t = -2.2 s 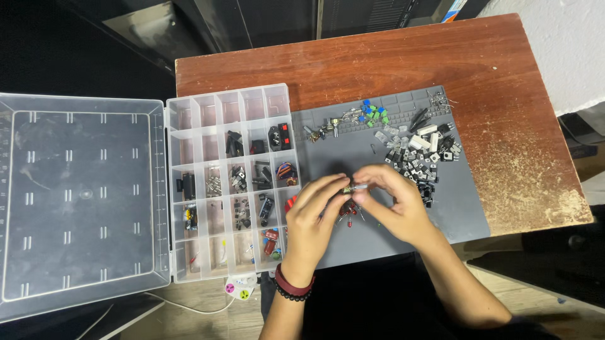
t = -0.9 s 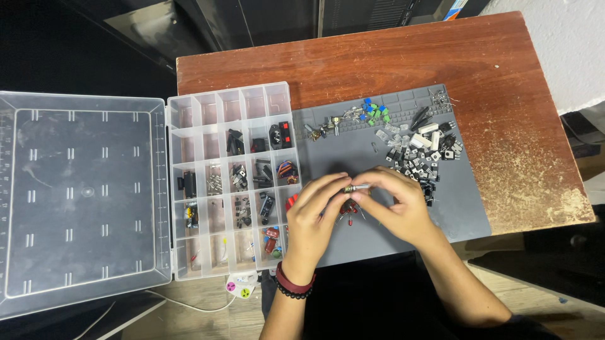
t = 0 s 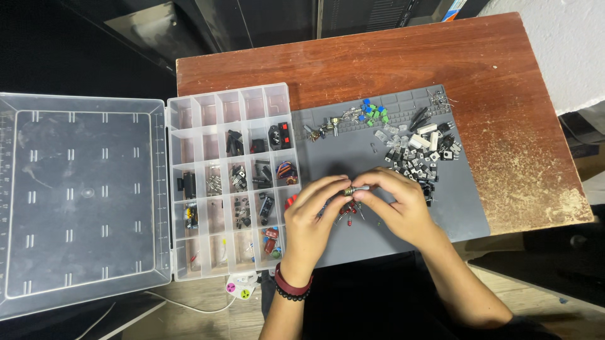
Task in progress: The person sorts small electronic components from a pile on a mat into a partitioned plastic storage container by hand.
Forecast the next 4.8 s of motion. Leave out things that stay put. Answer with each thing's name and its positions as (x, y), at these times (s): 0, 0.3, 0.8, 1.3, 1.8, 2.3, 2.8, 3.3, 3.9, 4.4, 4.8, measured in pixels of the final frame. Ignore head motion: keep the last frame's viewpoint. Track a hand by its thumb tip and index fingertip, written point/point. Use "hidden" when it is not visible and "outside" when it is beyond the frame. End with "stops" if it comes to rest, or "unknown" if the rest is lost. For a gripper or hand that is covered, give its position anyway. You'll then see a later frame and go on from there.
metal potentiometer: (354, 191) (353, 191) (351, 191) (353, 190) (356, 191) (354, 193) (351, 196) (354, 196) (340, 165) (276, 100) (276, 111)
left hand: (348, 195)/(349, 182) (348, 194)/(350, 182) (349, 194)/(351, 180) (349, 194)/(350, 181) (354, 198)/(352, 182) (353, 199)/(352, 185) (352, 203)/(350, 187) (354, 200)/(357, 189) (343, 204)/(343, 191) (374, 225)/(374, 211) (352, 227)/(372, 212)
right hand: (354, 192)/(353, 185) (354, 193)/(351, 185) (356, 188)/(353, 184) (357, 190)/(352, 184) (358, 195)/(356, 182) (358, 193)/(350, 188) (356, 195)/(353, 192) (357, 193)/(351, 193) (349, 161)/(344, 160) (284, 100)/(282, 103) (290, 106)/(275, 111)

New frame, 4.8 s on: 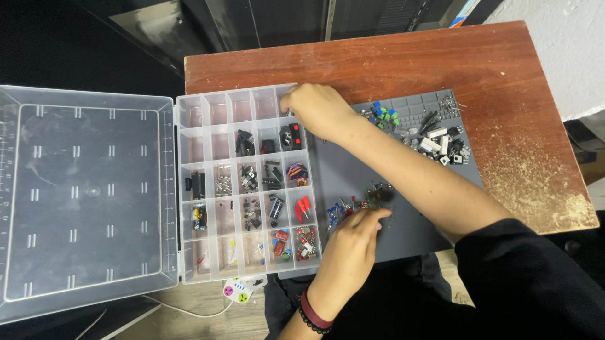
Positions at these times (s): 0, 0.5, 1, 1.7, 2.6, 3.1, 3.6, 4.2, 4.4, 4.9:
metal dual potentiometer: (346, 125) (346, 125) (347, 125) (347, 125) (363, 162) (361, 177) (362, 182) (358, 176) stops
red and black rocker switch: (268, 146) (265, 146) (271, 123) (299, 135) stops
left hand: (369, 230)/(390, 215) (372, 229)/(385, 217) (383, 229)/(388, 219) (402, 232)/(406, 219) (366, 182)/(355, 154) (358, 184)/(361, 167) (360, 188)/(365, 169) (355, 184)/(357, 171) stops
right hand: (303, 107)/(287, 112) (271, 146)/(271, 145) (274, 125)/(262, 124) (352, 127)/(343, 111) (363, 164)/(356, 162) (363, 181)/(360, 173) (364, 180)/(358, 179) stops

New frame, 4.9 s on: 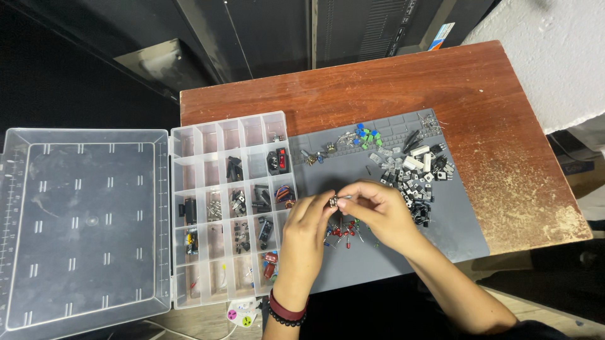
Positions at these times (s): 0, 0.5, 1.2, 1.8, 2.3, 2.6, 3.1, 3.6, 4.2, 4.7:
left hand: (330, 210)/(333, 193) (330, 209)/(333, 193) (331, 217)/(335, 197) (328, 216)/(329, 205) (328, 214)/(332, 208) (329, 216)/(335, 199) (329, 216)/(331, 201) (326, 215)/(330, 200) (330, 213)/(331, 199) (330, 213)/(336, 199)
right hand: (340, 204)/(337, 202) (341, 204)/(337, 199) (344, 211)/(337, 205) (340, 215)/(338, 201) (344, 222)/(340, 212) (345, 214)/(339, 212) (342, 212)/(338, 211) (343, 210)/(338, 222) (345, 208)/(341, 201) (347, 200)/(351, 228)

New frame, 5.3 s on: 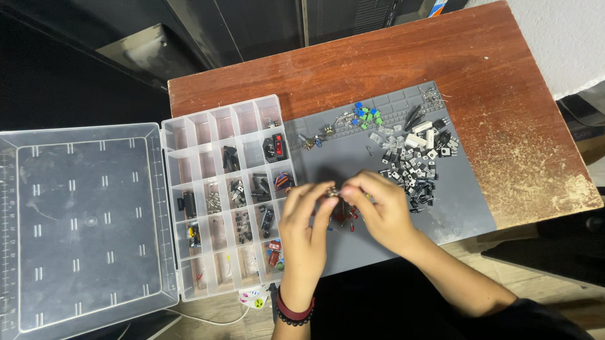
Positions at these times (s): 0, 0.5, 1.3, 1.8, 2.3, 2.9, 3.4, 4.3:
metal dual potentiometer: (334, 192) (327, 192) (330, 201) (330, 208) (300, 146) (267, 116) (269, 121) (269, 121)
long-shaft metal potentiometer: (307, 143) (307, 143) (307, 143) (307, 143) (307, 143) (307, 143) (307, 143) (316, 183)
left hand: (330, 200)/(333, 185) (321, 197)/(325, 207) (328, 207)/(324, 202) (330, 215)/(323, 199) (310, 217)/(317, 210) (320, 223)/(328, 218) (323, 218)/(329, 213) (307, 194)/(296, 173)
right hand: (345, 187)/(347, 198) (337, 198)/(336, 194) (340, 197)/(350, 215) (338, 196)/(341, 208) (309, 142)/(305, 141) (276, 110)/(264, 111) (291, 105)/(282, 106) (326, 185)/(317, 180)

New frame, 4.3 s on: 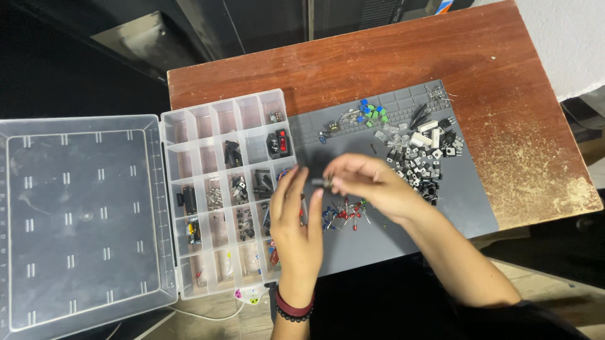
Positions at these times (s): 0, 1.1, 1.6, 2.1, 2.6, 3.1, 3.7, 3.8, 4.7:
long-shaft metal potentiometer: (323, 181) (346, 190) (339, 191) (341, 193) (341, 193) (345, 197) stops
left hand: (316, 193)/(305, 171) (343, 201)/(340, 187) (335, 197)/(336, 190) (338, 198)/(339, 193) (338, 199)/(339, 191) (348, 200)/(343, 195) (346, 202)/(341, 195) (347, 202)/(343, 194) (342, 199)/(340, 194)
right hand: (333, 183)/(325, 178) (353, 188)/(342, 183) (348, 195)/(339, 185) (352, 197)/(343, 186) (349, 202)/(348, 186) (354, 198)/(352, 190) (353, 204)/(346, 184) (357, 203)/(348, 184) (353, 208)/(347, 187)

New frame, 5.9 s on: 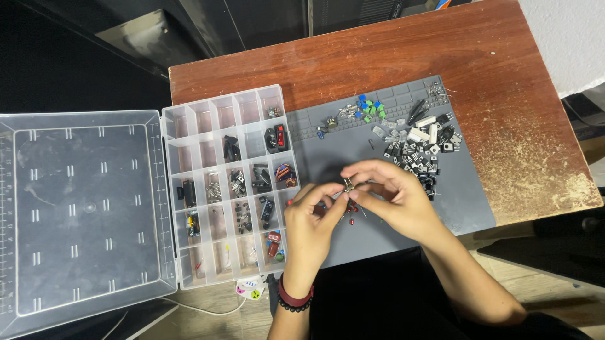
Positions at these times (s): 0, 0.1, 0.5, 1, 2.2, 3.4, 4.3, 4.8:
right hand: (349, 197)/(345, 172) (352, 192)/(346, 167) (353, 193)/(345, 180) (358, 189)/(350, 176) (356, 194)/(350, 173) (357, 196)/(349, 180) (357, 199)/(354, 186) (355, 201)/(352, 183)

